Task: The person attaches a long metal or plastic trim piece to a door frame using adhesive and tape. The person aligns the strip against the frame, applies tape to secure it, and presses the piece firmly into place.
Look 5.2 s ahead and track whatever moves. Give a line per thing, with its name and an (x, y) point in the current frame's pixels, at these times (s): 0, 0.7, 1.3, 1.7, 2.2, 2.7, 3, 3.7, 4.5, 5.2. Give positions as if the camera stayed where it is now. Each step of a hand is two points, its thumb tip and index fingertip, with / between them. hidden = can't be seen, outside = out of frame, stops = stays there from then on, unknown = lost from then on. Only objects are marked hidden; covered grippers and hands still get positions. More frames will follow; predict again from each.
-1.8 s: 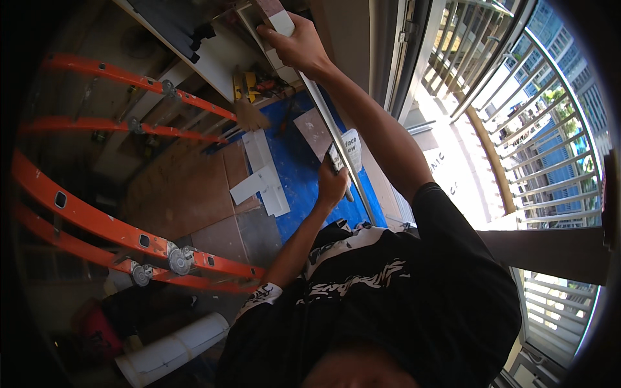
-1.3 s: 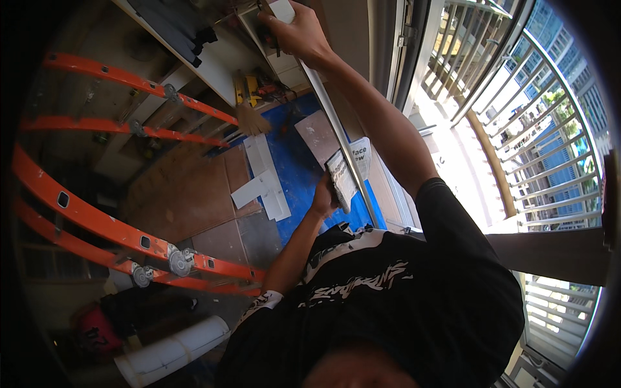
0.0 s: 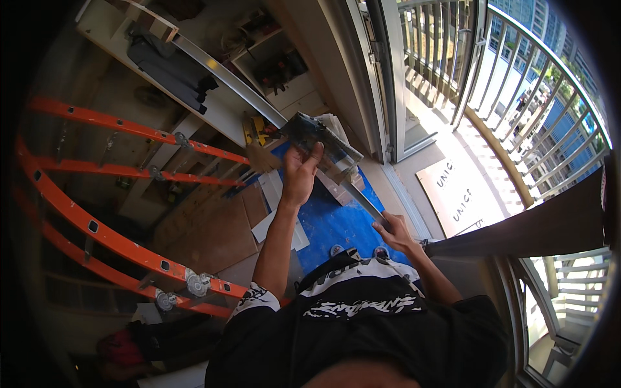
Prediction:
paint roller on long metal pole: (260, 105) (257, 108) (273, 152) (274, 161) (287, 156) (306, 145) (300, 144) (253, 114) (261, 68) (323, 143)
printed plastic packet: (322, 144) (294, 170) (308, 239) (317, 240) (327, 214) (358, 219) (369, 210) (367, 221) (391, 254) (407, 274)
left hand: (320, 143)/(321, 135) (279, 172)/(283, 157) (298, 234)/(302, 224) (307, 244)/(312, 231) (318, 221)/(315, 205) (347, 233)/(350, 208) (369, 221)/(361, 203) (191, 118)/(224, 84) (236, 41)/(250, 39) (220, 19)/(222, 13)
right hand: (373, 225)/(380, 224) (355, 234)/(365, 235) (344, 251)/(353, 251) (339, 252)/(347, 252) (353, 247)/(361, 247) (367, 241)/(374, 240) (367, 241)/(374, 228) (361, 230)/(356, 228) (392, 262)/(382, 246) (401, 275)/(412, 272)

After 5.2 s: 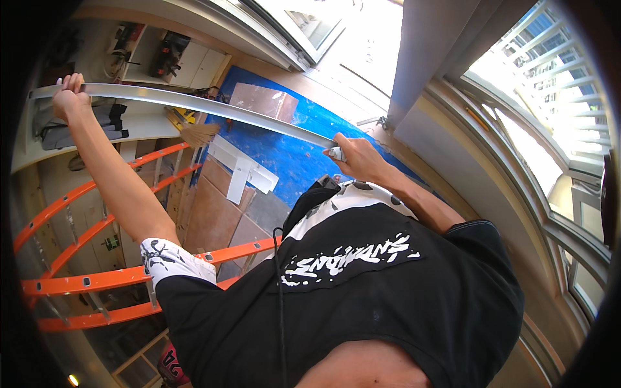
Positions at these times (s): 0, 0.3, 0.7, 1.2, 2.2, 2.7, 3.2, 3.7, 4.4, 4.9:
paint roller on long metal pole: (160, 97) (129, 100) (100, 76) (80, 57) hidden hidden hidden hidden hidden hidden
printed plastic packet: (335, 153) (350, 156) (367, 154) (310, 127) (185, 61) (170, 51) hidden hidden hidden hidden
left hand: (65, 85)/(63, 80) (61, 89)/(67, 88) (68, 79)/(74, 63) unknown
right hand: (327, 158)/(340, 148) (342, 157)/(350, 148) (362, 154)/(364, 151) (304, 129)/(304, 116) (183, 67)/(186, 55) (162, 56)/(172, 48) (169, 51)/(178, 43) (208, 74)/(202, 49) (247, 82)/(225, 66) (183, 69)/(167, 57)

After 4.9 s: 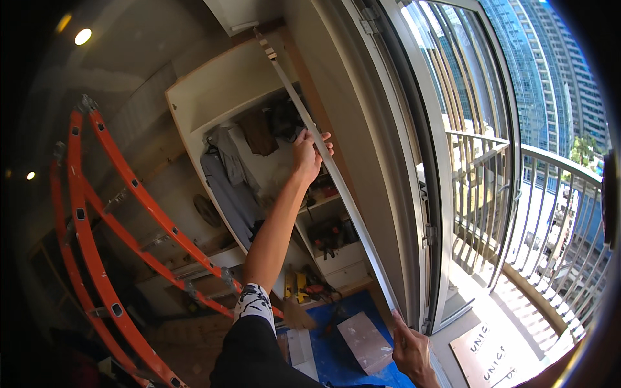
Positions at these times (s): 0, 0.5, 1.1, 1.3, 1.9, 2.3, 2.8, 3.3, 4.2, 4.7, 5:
paint roller on long metal pole: (325, 157) (295, 154) (305, 267) outside (278, 197) (292, 161) (332, 143) (395, 184) (367, 166) (338, 139) (380, 147)
left hand: (311, 131)/(317, 125) (281, 123)/(287, 117) (259, 173)/(283, 148) (196, 235)/(256, 170) (261, 107)/(269, 99) (279, 116)/(285, 111) (312, 104)/(319, 103) (334, 91)/(355, 84) (320, 90)/(327, 89) (312, 93)/(320, 94) (354, 108)/(370, 108)
right hand: (397, 332)/(396, 311) (368, 323)/(368, 299) outside unknown

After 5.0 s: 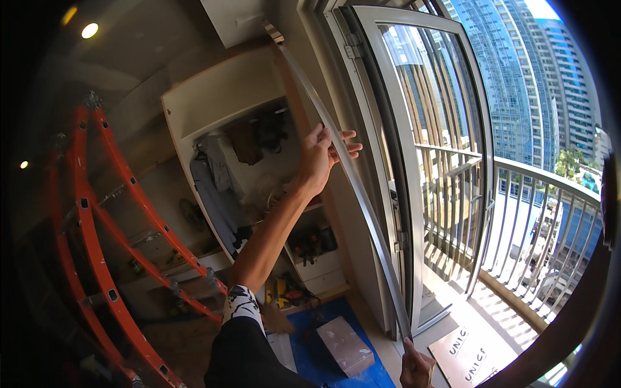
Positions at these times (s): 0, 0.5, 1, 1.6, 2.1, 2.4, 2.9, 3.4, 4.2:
paint roller on long metal pole: (344, 158) (401, 230) (367, 180) (347, 144) (389, 158) (412, 169) (348, 144) (391, 151) (419, 176)
left hand: (327, 128)/(340, 127) (386, 203)/(393, 182) (336, 135)/(343, 140) (324, 112)/(330, 113) (357, 107)/(368, 113) (372, 114)/(386, 121) (320, 101)/(328, 102) (361, 109)/(373, 113) (389, 133)/(401, 136)
right hand: (408, 354)/(407, 340) outside (425, 368)/(429, 347) (402, 288)/(402, 266) (436, 345)/(439, 323) (454, 387)/(458, 371) (399, 299)/(398, 274) (440, 342)/(444, 325) outside/(461, 376)

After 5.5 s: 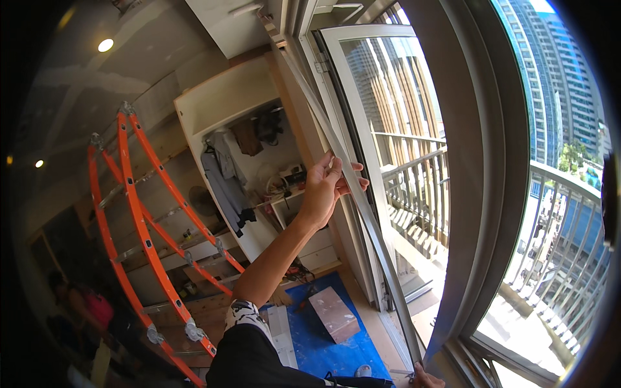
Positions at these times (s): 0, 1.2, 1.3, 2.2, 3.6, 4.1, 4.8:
paint roller on long metal pole: (347, 170) (269, 189) (267, 208) (275, 186) (247, 222) (234, 197) (240, 198)
left hand: (338, 157)/(350, 156) (254, 171)/(272, 170) (249, 190)/(269, 186) (259, 143)/(272, 141) (228, 237)/(248, 215) (227, 153)/(238, 148) (232, 164)/(242, 160)
right hand: (418, 380)/(417, 365) outside outside (348, 378)/(348, 363) outside (306, 377)/(307, 360) (306, 371)/(304, 354)

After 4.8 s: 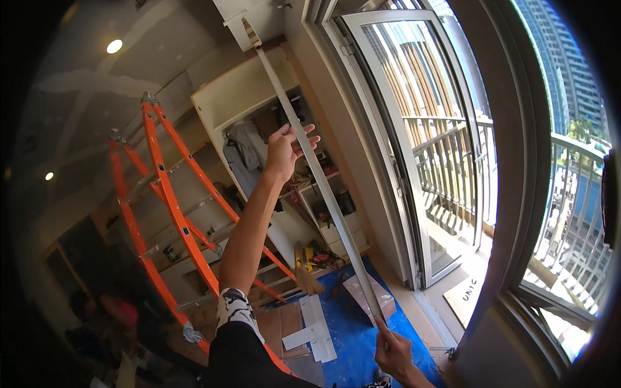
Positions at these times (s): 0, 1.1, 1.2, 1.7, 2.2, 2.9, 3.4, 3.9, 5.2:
paint roller on long metal pole: (311, 158) (305, 172) (305, 167) (303, 148) (306, 144) (303, 142) (303, 140) (316, 133) (309, 133)
left hand: (296, 129)/(305, 126) (299, 160)/(309, 154) (297, 154)/(307, 150) (292, 124)/(297, 122) (299, 131)/(305, 131) (296, 128)/(301, 128) (296, 126)/(302, 126) (303, 113)/(309, 113) (300, 117)/(305, 116)
right hand: (380, 338)/(380, 318) (385, 369)/(383, 359) (383, 360)/(379, 351) (348, 267)/(346, 249) (346, 241)/(345, 227) (341, 233)/(340, 219) (338, 218)/(336, 206) (359, 220)/(357, 206) (352, 217)/(350, 205)

